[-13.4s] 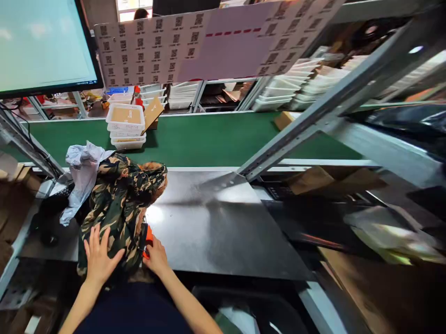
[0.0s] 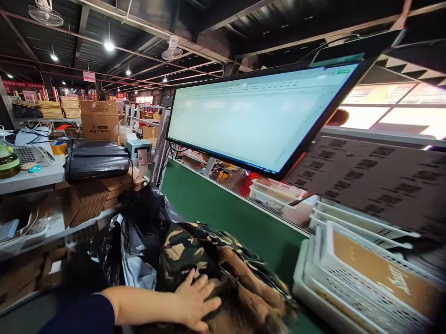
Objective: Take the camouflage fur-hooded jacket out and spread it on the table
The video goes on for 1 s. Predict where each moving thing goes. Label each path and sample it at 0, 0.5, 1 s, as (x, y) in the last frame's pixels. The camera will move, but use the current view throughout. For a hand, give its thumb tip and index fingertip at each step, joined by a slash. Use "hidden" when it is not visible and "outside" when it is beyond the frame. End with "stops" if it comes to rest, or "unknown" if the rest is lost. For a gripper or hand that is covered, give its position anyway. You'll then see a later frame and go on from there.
camouflage fur-hooded jacket: (216, 278) (213, 292) (204, 301)
left hand: (213, 329)/(219, 298) outside outside

